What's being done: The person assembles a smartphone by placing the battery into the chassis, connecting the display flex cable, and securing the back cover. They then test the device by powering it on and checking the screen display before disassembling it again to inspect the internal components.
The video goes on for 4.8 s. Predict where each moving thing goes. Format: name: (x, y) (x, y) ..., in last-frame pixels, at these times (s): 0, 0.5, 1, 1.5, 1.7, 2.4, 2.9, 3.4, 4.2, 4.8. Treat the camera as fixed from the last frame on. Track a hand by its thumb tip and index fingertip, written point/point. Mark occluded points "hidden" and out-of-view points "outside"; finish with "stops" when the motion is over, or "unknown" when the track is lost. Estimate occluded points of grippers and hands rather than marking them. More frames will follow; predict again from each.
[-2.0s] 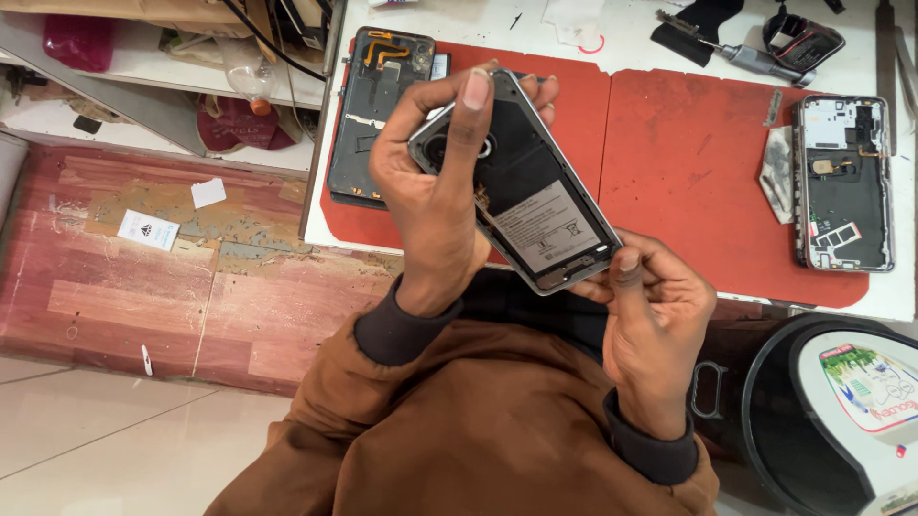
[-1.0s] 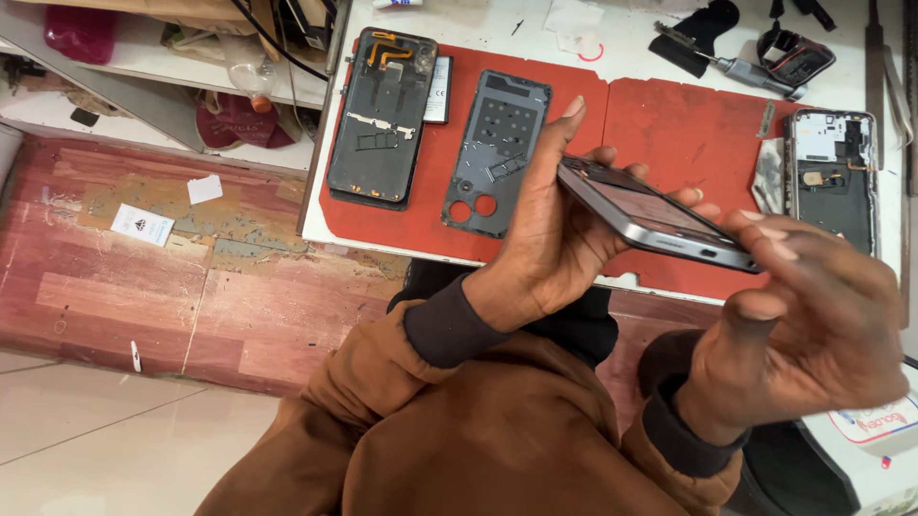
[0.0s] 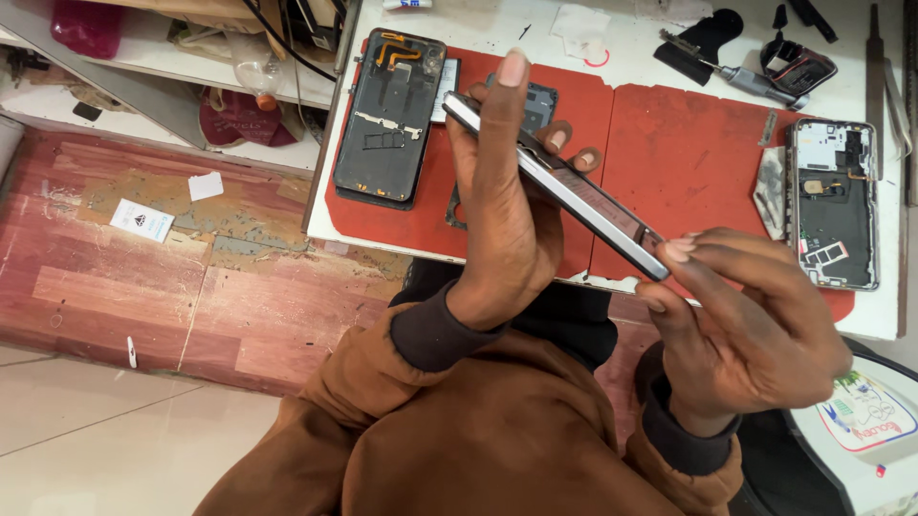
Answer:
silver-framed smartphone with printed screen film: (559, 186) (576, 186) (606, 186) (617, 202) (609, 196) (609, 195) (625, 195) (622, 206) (590, 182) (587, 186)
left hand: (504, 81)/(499, 99) (544, 98)/(535, 73) (552, 127)/(571, 120) (616, 166)/(593, 139) (601, 160)/(578, 135) (625, 170)/(602, 145) (627, 176)/(656, 157) (619, 172)/(631, 176) (541, 114)/(548, 124) (554, 127)/(549, 134)
right hand: (649, 278)/(686, 255) (671, 262)/(697, 245) (682, 247)/(704, 238) (693, 246)/(698, 243) (677, 241)/(690, 224) (655, 228)/(672, 214) (657, 218)/(679, 204) (645, 217)/(666, 201) (640, 239)/(665, 206) (650, 241)/(675, 223)

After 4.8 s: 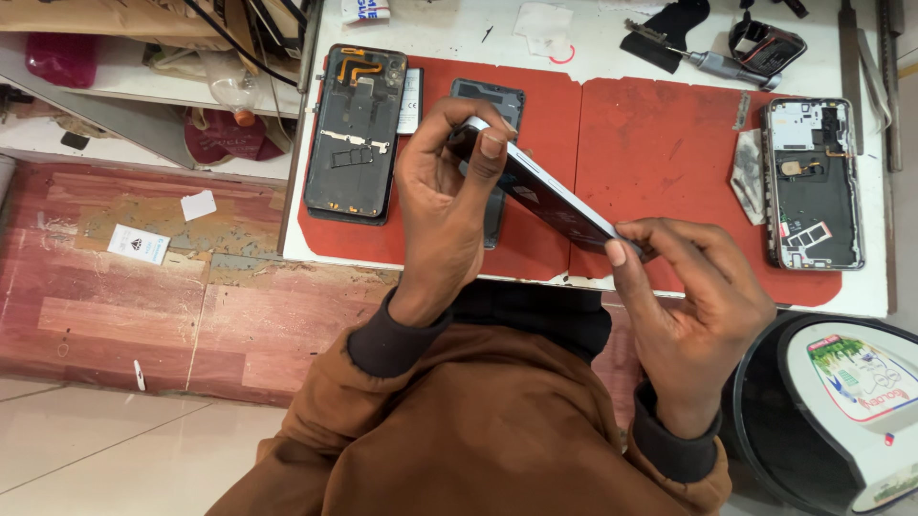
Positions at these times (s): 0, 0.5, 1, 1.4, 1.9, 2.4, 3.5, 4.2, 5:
silver-framed smartphone with printed screen film: (545, 193) (546, 196) (554, 209) (590, 223) (630, 233) (671, 216) (562, 229) (609, 242) (641, 249)
left hand: (501, 139)/(501, 145) (477, 133)/(485, 127) (460, 144)/(476, 141) (469, 143)/(491, 137) (515, 142)/(568, 172) (502, 143)/(547, 164) (416, 202)/(457, 196) (492, 264)/(539, 193) (522, 264)/(532, 222)
right hand: (615, 242)/(637, 223) (637, 253)/(655, 223) (656, 262)/(676, 249) (689, 287)/(721, 249) (709, 305)/(758, 279) (806, 277)/(814, 261) (733, 241)/(734, 226) (679, 194)/(662, 204) (762, 202)/(718, 194)

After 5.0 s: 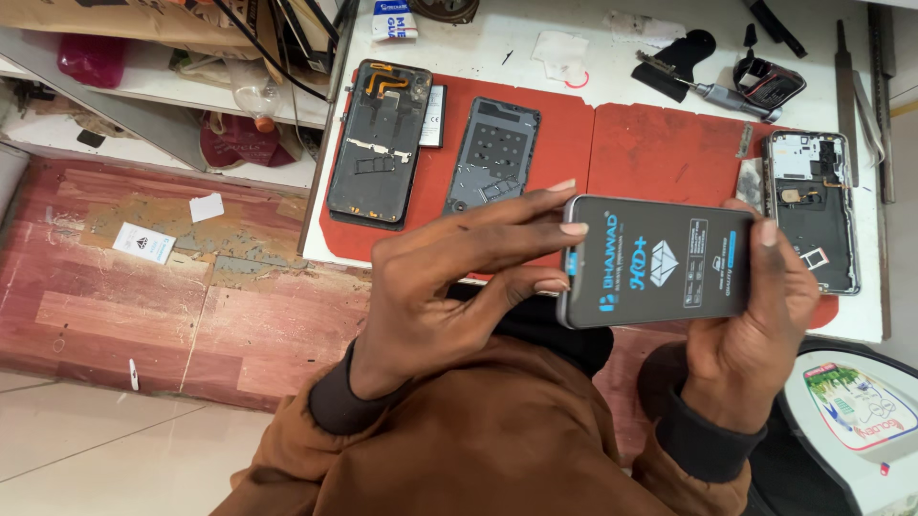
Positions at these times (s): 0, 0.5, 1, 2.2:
silver-framed smartphone with printed screen film: (661, 264) (643, 278) (637, 251) (622, 263)
left hand: (550, 270)/(564, 230) (526, 289)/(552, 257) (531, 255)/(540, 182) (519, 269)/(536, 200)
right hand: (777, 226)/(733, 217) (765, 238)/(741, 230) (758, 232)/(731, 220) (741, 245)/(723, 235)

